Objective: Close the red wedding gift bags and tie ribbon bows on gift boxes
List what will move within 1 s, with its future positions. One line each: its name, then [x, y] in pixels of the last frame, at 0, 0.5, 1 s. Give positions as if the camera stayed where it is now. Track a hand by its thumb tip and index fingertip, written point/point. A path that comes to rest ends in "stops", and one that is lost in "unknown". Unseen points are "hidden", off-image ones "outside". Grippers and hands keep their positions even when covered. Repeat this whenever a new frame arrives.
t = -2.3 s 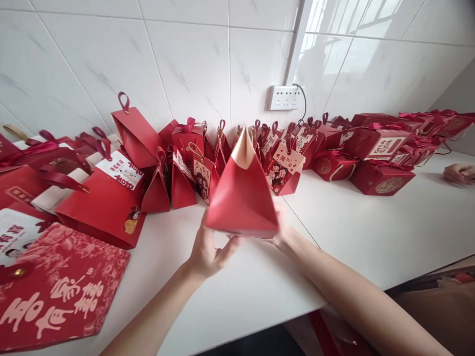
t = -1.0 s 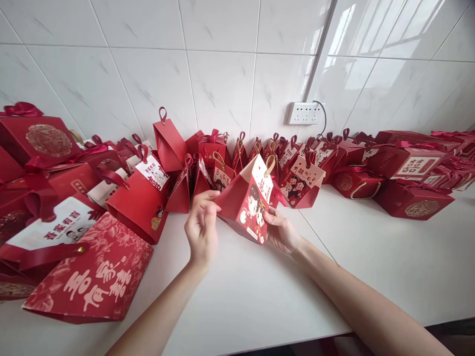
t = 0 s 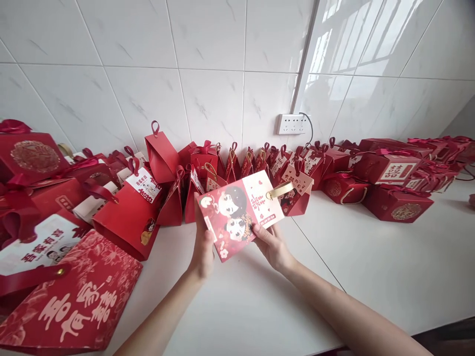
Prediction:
red triangular gift bag with cartoon couple: [239, 215] [241, 224] [235, 211]
left hand: [210, 226]/[211, 197] [240, 267]/[219, 211] [209, 217]/[209, 195]
right hand: [252, 223]/[246, 210] [251, 236]/[250, 216] [263, 205]/[247, 210]

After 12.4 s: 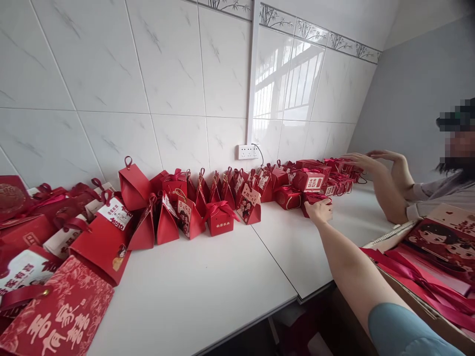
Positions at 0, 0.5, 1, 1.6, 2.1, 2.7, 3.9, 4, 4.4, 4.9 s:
red gift box with gold emblem and ribbon: [315, 205] [289, 195] [211, 225] [214, 252] [215, 251] [213, 251] [201, 258] [200, 258] [202, 259] [212, 260]
right hand: [307, 201]/[323, 199] [279, 201]/[296, 196] [217, 244]/[223, 221] [229, 223]/[227, 219] [227, 222]/[239, 240] [227, 248]/[238, 256] [263, 199]/[271, 213] [262, 197]/[267, 211] [217, 235]/[212, 230] [216, 236]/[215, 241]

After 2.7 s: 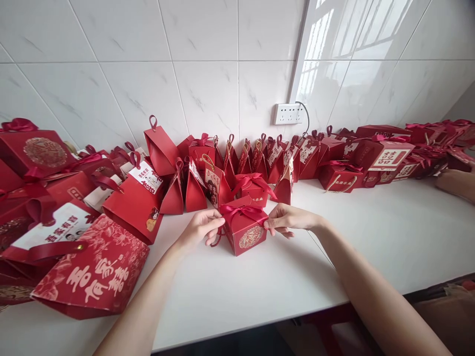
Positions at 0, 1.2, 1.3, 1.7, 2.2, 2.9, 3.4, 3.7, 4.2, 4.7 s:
red gift box with gold emblem and ribbon: [245, 226] [231, 233] [230, 233] [232, 234] [244, 237] [244, 239] [243, 241] [238, 244] stops
left hand: [227, 220]/[219, 226] [161, 202]/[159, 206] [161, 202]/[158, 202] [225, 219]/[223, 203] [226, 214]/[230, 210] [234, 216]/[235, 220] [236, 218]/[233, 222] [235, 225]/[234, 224] [221, 206]/[220, 209] [219, 205]/[218, 207]
right hand: [262, 227]/[274, 236] [319, 171]/[324, 191] [318, 167]/[320, 188] [251, 210]/[244, 203] [249, 212]/[247, 216] [249, 221]/[250, 222] [243, 217]/[244, 221] [241, 223]/[244, 227] [247, 230]/[246, 228] [232, 233]/[241, 231]

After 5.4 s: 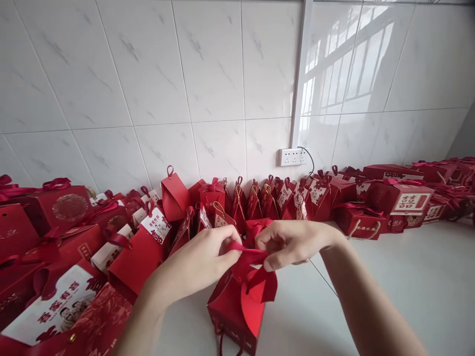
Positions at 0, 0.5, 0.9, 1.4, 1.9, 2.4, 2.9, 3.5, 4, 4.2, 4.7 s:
red gift box with gold emblem and ribbon: [239, 305] [241, 313] [246, 331] [249, 321] [252, 320] [250, 314] [257, 316] [270, 317] [278, 326] stops
left hand: [235, 251]/[236, 261] [228, 270]/[219, 268] [241, 244]/[234, 250] [239, 228]/[233, 239] [230, 212]/[230, 218] [238, 208]/[237, 217] [249, 218]/[247, 229] [241, 216]/[239, 228] [260, 228]/[262, 228] [261, 233]/[268, 232] [249, 221]/[249, 244]
right hand: [267, 273]/[276, 268] [260, 240]/[264, 249] [253, 240]/[255, 250] [262, 230]/[264, 231] [253, 216]/[262, 220] [257, 213]/[262, 217] [264, 224]/[264, 227] [275, 200]/[281, 204] [263, 234]/[273, 232] [259, 233]/[274, 226] [259, 234]/[268, 231]

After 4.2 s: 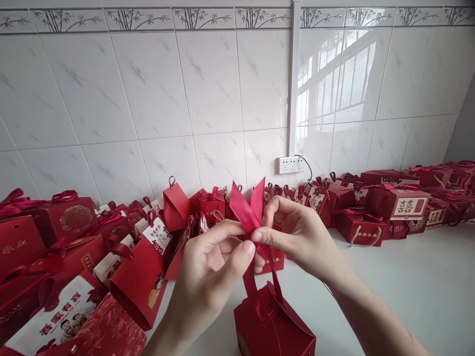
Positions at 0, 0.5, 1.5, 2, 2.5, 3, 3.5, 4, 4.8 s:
red gift box with gold emblem and ribbon: [273, 326] [272, 328] [270, 331] [273, 331] [265, 330] [268, 346] [276, 355] stops
left hand: [256, 237]/[264, 237] [246, 226]/[247, 249] [235, 222]/[248, 226] [243, 225]/[252, 230] [236, 219]/[246, 225] [227, 223]/[229, 236] [199, 287]/[197, 300] outside [249, 327]/outside
right hand: [253, 237]/[269, 231] [253, 238]/[263, 235] [253, 253]/[261, 238] [263, 240]/[253, 232] [251, 240]/[239, 220] [262, 213]/[264, 207] [315, 239]/[320, 235] [340, 265]/[343, 260] [285, 272]/[301, 305]

